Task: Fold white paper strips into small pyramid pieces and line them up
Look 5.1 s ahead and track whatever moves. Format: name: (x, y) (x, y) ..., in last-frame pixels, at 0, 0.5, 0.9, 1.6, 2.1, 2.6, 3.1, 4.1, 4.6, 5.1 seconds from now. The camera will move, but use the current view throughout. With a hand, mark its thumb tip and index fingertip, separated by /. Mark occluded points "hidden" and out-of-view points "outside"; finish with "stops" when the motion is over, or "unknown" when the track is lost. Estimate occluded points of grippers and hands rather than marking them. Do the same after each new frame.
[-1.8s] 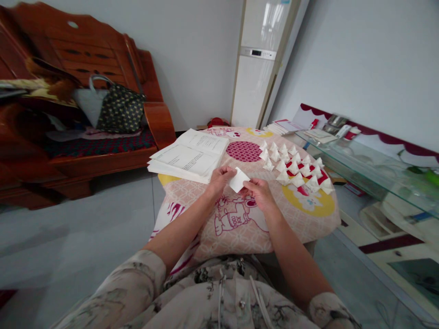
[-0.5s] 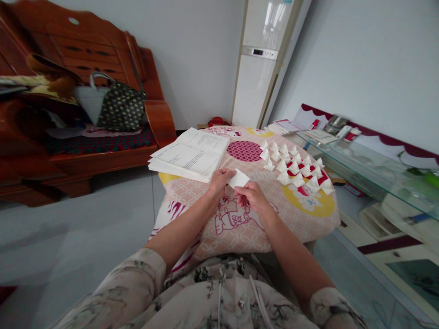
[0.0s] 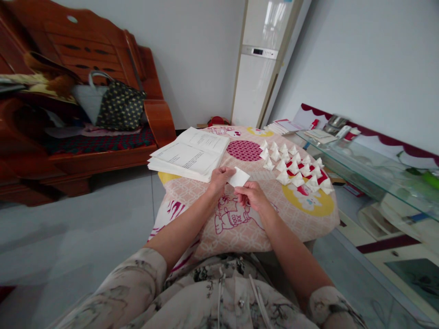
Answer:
small folded white paper: (239, 178) (242, 190) (246, 183) (250, 180) (242, 179) (249, 178) (253, 186) (248, 187) stops
left hand: (236, 170)/(230, 175) (245, 180)/(240, 183) (245, 173)/(238, 183) (246, 176)/(240, 182) (242, 171)/(236, 174) (242, 170)/(245, 167) (248, 191)/(248, 193) (242, 183)/(240, 187) stops
right hand: (235, 189)/(236, 195) (246, 180)/(247, 183) (252, 177)/(252, 181) (256, 176)/(256, 179) (248, 183)/(251, 187) (250, 185)/(252, 186) (253, 191)/(254, 194) (254, 185)/(255, 188) (252, 184)/(256, 188) (256, 182)/(261, 188)

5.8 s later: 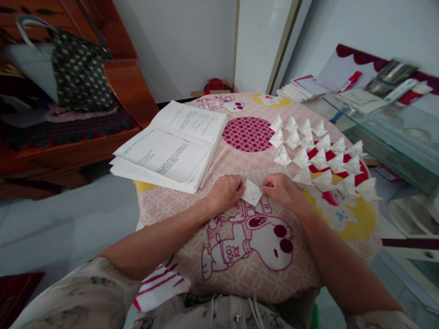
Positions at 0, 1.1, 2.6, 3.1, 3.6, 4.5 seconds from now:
small folded white paper: (252, 193) (248, 192) (247, 194) (252, 193) (255, 183) (248, 184)
left hand: (241, 187)/(239, 189) (235, 187)/(235, 192) (234, 196)/(241, 200) (243, 193)/(241, 189) (253, 184)/(250, 175) (250, 182)/(246, 167)
right hand: (263, 188)/(265, 192) (248, 191)/(248, 190) (246, 191)/(248, 190) (254, 187)/(253, 178) (259, 179)/(260, 182) (256, 181)/(258, 170)

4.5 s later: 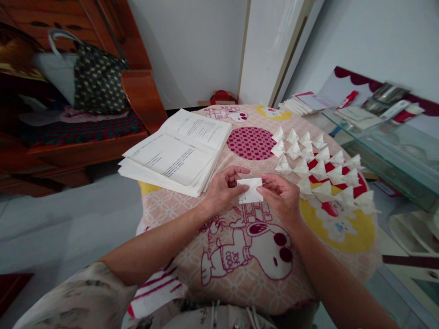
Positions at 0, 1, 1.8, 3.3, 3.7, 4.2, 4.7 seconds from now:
small folded white paper: (250, 190) (255, 197) (254, 202) (258, 200) (258, 200) (259, 201) (256, 207)
left hand: (253, 188)/(248, 174) (254, 194)/(250, 190) (253, 194)/(242, 194) (246, 185)/(247, 181) (250, 190)/(250, 181) (252, 191)/(244, 195) (258, 205)/(247, 207)
right hand: (259, 188)/(260, 177) (257, 190)/(259, 191) (256, 193)/(260, 197) (261, 190)/(265, 199) (260, 191)/(264, 199) (260, 190)/(264, 197) (255, 195)/(260, 202)

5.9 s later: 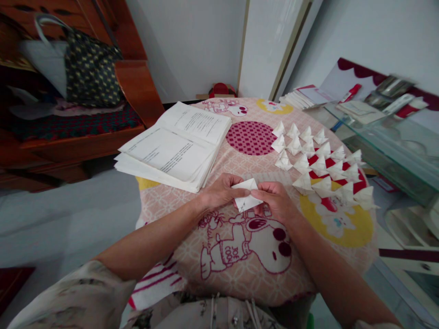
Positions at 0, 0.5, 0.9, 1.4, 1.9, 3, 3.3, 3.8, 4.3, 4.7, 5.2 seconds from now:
small folded white paper: (247, 195) (244, 190) (243, 187) (252, 186) (249, 190) (246, 195) (248, 194) (244, 190) (243, 190) (242, 190) (246, 193)
left hand: (253, 194)/(247, 197) (249, 188)/(244, 189) (249, 185)/(244, 188) (252, 193)/(246, 187) (249, 184)/(244, 181) (250, 185)/(244, 184) (250, 186)/(246, 186) (245, 180)/(237, 183) (243, 180)/(235, 182) (244, 180)/(235, 182) (247, 182)/(239, 184)
right hand: (251, 192)/(253, 201) (260, 195)/(263, 201) (262, 180)/(254, 192) (258, 184)/(257, 190) (255, 188)/(254, 193) (253, 190)/(256, 199) (253, 190)/(254, 197) (249, 194)/(254, 202) (250, 192)/(252, 200) (251, 191)/(252, 203) (249, 195)/(253, 199)

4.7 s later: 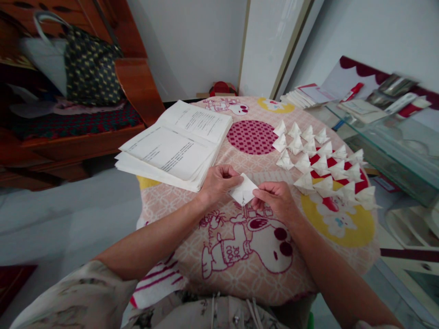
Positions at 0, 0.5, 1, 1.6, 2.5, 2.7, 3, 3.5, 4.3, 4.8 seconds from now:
small folded white paper: (244, 189) (247, 192) (244, 189) (245, 193) (254, 187) (253, 182) (246, 190) (247, 180) (251, 197) (250, 195)
left hand: (245, 179)/(237, 181) (248, 181)/(240, 183) (244, 179)/(236, 180) (247, 180)/(239, 182) (252, 181)/(251, 185) (254, 183)/(252, 183) (252, 186)/(247, 188) (253, 185)/(250, 180) (241, 196)/(253, 195) (240, 199)/(246, 199)
right hand: (252, 191)/(253, 202) (251, 195)/(254, 199) (264, 190)/(261, 197) (255, 190)/(255, 201) (258, 184)/(258, 193) (259, 181)/(254, 188) (255, 185)/(255, 191) (256, 187)/(258, 192) (259, 193)/(253, 193) (259, 203)/(255, 207)

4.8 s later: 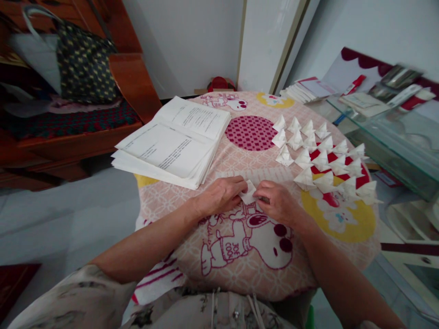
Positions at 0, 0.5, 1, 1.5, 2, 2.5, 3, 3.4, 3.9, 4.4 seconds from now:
left hand: (239, 196)/(245, 196) (239, 188)/(239, 192) (238, 186)/(235, 189) (238, 186)/(233, 189) (238, 185)/(231, 187) (239, 189)/(249, 191) (239, 195)/(250, 200) (238, 195)/(250, 199) (246, 191)/(251, 188) (248, 193)/(260, 171)
right hand: (258, 200)/(254, 204) (255, 193)/(256, 201) (256, 190)/(259, 197) (256, 189)/(259, 196) (258, 190)/(258, 195) (257, 190)/(258, 194) (257, 191)/(259, 192) (260, 193)/(260, 192) (258, 191)/(260, 191) (254, 194)/(256, 193)

